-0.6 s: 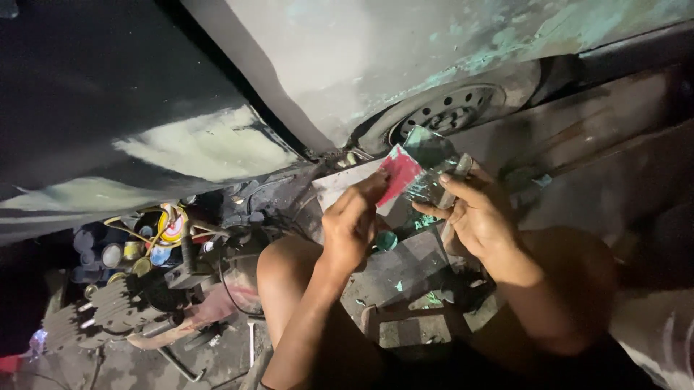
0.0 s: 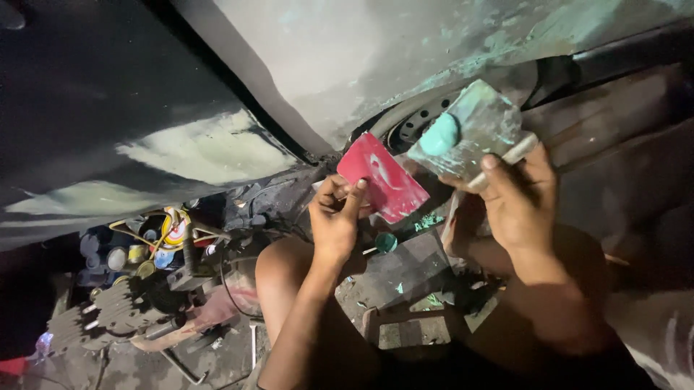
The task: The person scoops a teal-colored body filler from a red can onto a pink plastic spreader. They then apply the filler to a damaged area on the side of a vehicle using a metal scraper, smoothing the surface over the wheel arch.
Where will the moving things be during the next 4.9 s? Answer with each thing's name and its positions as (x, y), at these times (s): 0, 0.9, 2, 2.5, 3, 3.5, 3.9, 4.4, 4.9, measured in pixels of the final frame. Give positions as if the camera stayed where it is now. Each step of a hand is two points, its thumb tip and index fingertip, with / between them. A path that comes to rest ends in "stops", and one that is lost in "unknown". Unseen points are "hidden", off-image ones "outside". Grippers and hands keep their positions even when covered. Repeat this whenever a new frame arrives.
pink plastic spreader: (382, 178) (370, 178) (360, 175) (358, 176) (336, 162) (292, 155) (281, 168) (285, 166) (304, 162)
metal scraper: (475, 138) (396, 177) (408, 174) (408, 180) (421, 204) (437, 163) (441, 138) (484, 127) (481, 92)
left hand: (367, 180)/(362, 193) (354, 179)/(352, 191) (341, 174)/(340, 182) (344, 173)/(342, 180) (319, 168)/(319, 174) (279, 171)/(283, 174) (265, 178)/(268, 180) (272, 181)/(275, 182) (290, 175)/(293, 173)
right hand: (488, 158)/(500, 140) (427, 201)/(401, 190) (441, 185)/(412, 186) (435, 187)/(410, 191) (439, 201)/(427, 193) (454, 162)/(440, 161) (458, 143)/(451, 138) (493, 152)/(489, 147) (482, 118)/(491, 92)

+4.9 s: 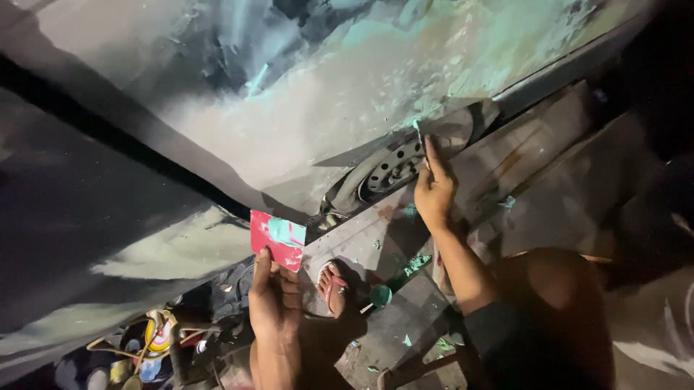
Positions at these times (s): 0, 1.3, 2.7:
pink plastic spreader: (278, 239) (293, 239) (298, 238)
metal scraper: (422, 144) (418, 116) (447, 120)
left hand: (267, 254)/(269, 252) (279, 251)/(280, 257) (283, 250)/(284, 251)
right hand: (430, 165)/(429, 142) (422, 141)/(418, 118) (450, 138)/(448, 121)

